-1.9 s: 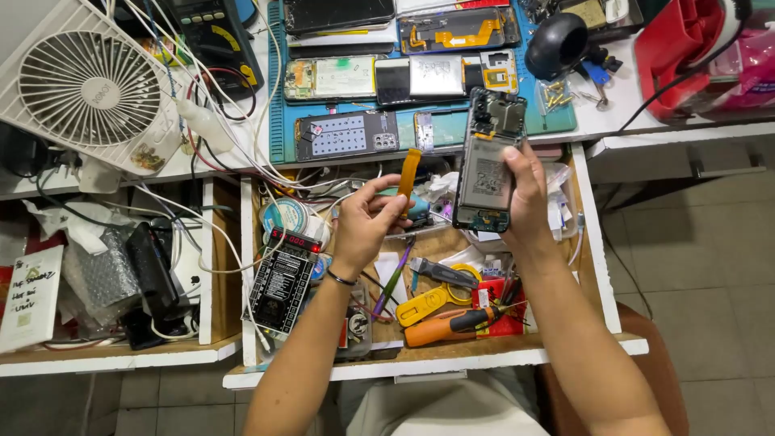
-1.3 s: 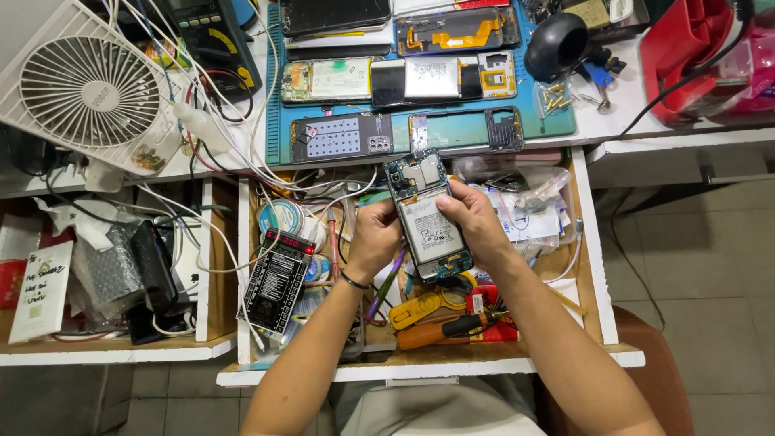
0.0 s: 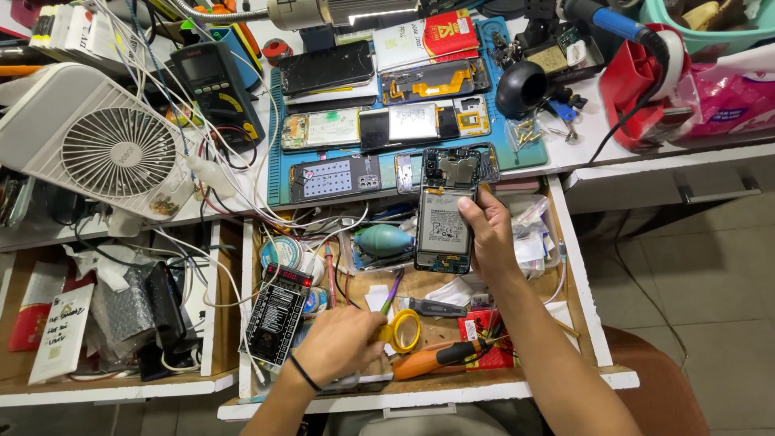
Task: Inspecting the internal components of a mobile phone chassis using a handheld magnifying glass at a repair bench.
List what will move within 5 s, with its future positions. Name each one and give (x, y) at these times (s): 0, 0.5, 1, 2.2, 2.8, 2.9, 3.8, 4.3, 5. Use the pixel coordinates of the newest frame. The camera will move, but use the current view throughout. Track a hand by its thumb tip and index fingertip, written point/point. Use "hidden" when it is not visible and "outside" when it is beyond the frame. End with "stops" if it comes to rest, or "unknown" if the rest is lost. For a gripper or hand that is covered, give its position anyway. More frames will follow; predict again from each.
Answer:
opened phone chassis with battery: (448, 212) (455, 204) (447, 206) (453, 203) (456, 202) (456, 202) (458, 196) stops
yellow folding magnifying glass: (396, 332) (331, 264) (374, 210) (366, 206) (376, 210) (380, 211) (442, 255) (442, 262) (444, 263)
left hand: (382, 342)/(371, 339) (334, 300)/(323, 264) (416, 223)/(398, 227) (370, 225)/(371, 214) (380, 232)/(375, 219) (383, 232)/(378, 221) (440, 275)/(430, 251) (434, 281)/(428, 258) (438, 281)/(430, 260)
right hand: (460, 202)/(455, 196) (469, 196)/(465, 186) (458, 194)/(451, 188) (468, 192)/(462, 186) (469, 191)/(465, 186) (469, 190)/(464, 185) (470, 190)/(465, 186) (473, 187)/(467, 182) (474, 187)/(468, 180)

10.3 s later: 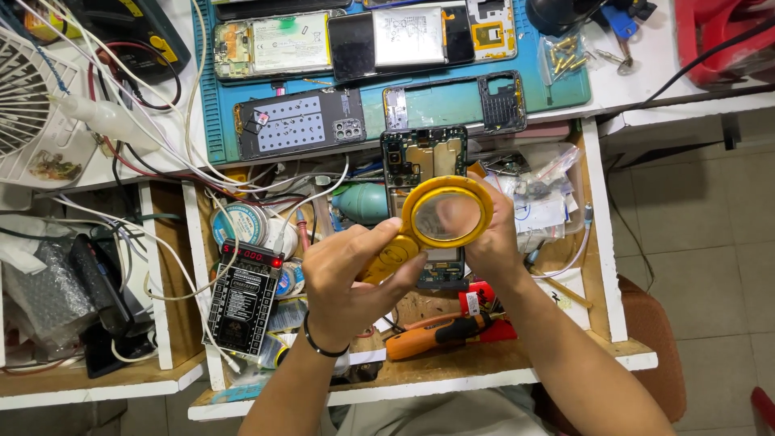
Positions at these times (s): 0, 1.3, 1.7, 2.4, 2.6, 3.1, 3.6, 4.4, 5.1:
yellow folding magnifying glass: (426, 229) (429, 234) (430, 235) (431, 236) (431, 237) (431, 237) (431, 237) (427, 238) (434, 245)
left hand: (425, 256)/(403, 221) (428, 261)/(404, 227) (427, 261)/(405, 229) (427, 263)/(406, 230) (427, 263)/(406, 230) (427, 261)/(406, 231) (427, 262)/(406, 232) (426, 261)/(402, 231) (426, 270)/(401, 238)
right hand: (438, 211)/(439, 199) (434, 222)/(439, 207) (440, 222)/(443, 209) (439, 225)/(443, 210) (439, 225)/(443, 214) (438, 225)/(442, 214) (443, 225)/(445, 214) (468, 225)/(450, 206) (444, 230)/(472, 232)

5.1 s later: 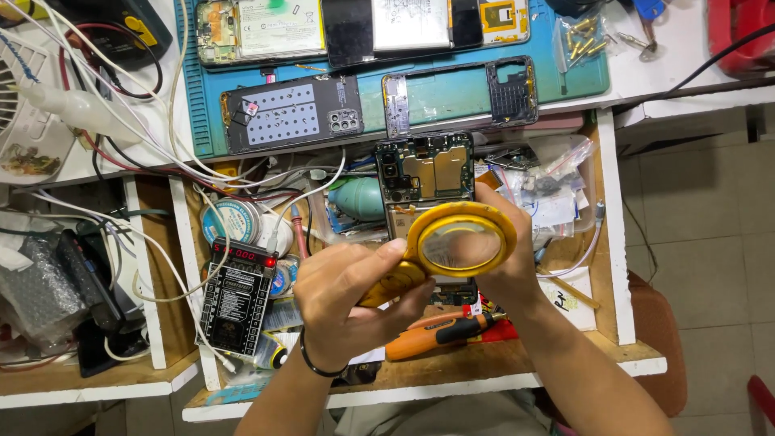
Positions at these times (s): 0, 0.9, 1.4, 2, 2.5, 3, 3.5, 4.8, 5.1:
opened phone chassis with battery: (431, 216) (429, 227) (429, 226) (431, 227) (433, 224) (433, 224) (432, 224) (435, 223) (450, 204)
yellow folding magnifying glass: (437, 254) (440, 260) (442, 262) (441, 263) (441, 264) (443, 264) (443, 264) (443, 264) (457, 267)
right hand: (447, 234)/(477, 235) (441, 232)/(455, 231) (449, 215)/(445, 218) (452, 215)/(460, 229) (454, 214)/(456, 223) (455, 215)/(455, 221) (452, 211)/(449, 218) (456, 215)/(458, 220) (472, 193)/(461, 179)

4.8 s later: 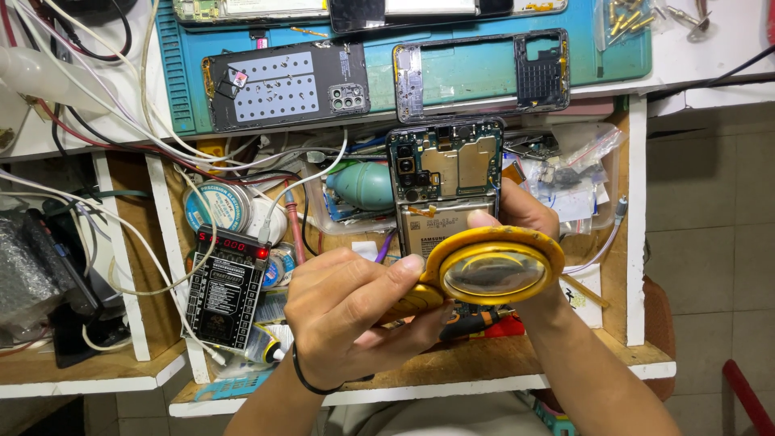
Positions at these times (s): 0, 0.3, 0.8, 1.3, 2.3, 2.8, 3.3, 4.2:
opened phone chassis with battery: (448, 219) (468, 200) (520, 154) (516, 155) (515, 156) (496, 177) (438, 216) (439, 215)
yellow folding magnifying glass: (466, 277) (482, 282) (504, 296) (503, 298) (504, 301) (483, 279) (446, 240) (450, 244)
left hand: (447, 307)/(415, 265) (454, 306)/(431, 269) (468, 316)/(461, 278) (469, 317)/(464, 281) (469, 319)/(465, 285) (454, 308)/(440, 269) (430, 269)/(401, 235) (436, 274)/(407, 240)
right hand: (473, 212)/(474, 217) (495, 190)/(481, 172) (550, 153)/(532, 118) (545, 153)/(527, 124) (543, 153)/(525, 121) (524, 171)/(506, 152) (480, 235)/(466, 212) (474, 234)/(479, 225)

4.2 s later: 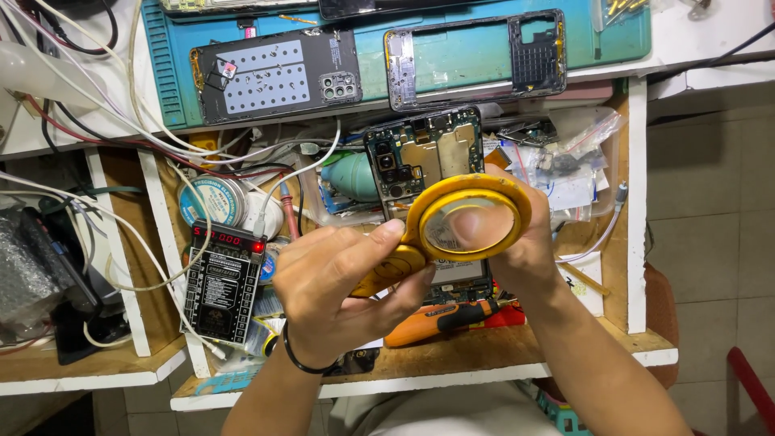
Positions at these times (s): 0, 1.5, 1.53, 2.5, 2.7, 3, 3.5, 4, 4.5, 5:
opened phone chassis with battery: (434, 206) (435, 207) (435, 207) (439, 204) (441, 204) (442, 203) (446, 201) (458, 200) (456, 202) (441, 206)
yellow folding magnifying glass: (443, 234) (450, 257) stops
left hand: (430, 265)/(398, 231) (434, 289)/(401, 249) stops
right hand: (469, 224)/(474, 215) (453, 205)/(439, 180) (455, 204)/(440, 182) (458, 214)/(463, 212) (459, 206)/(463, 208) (466, 198)/(467, 208) (469, 191)/(471, 206) (489, 196)/(467, 170) (488, 196)/(466, 166) (451, 251)/(465, 213)

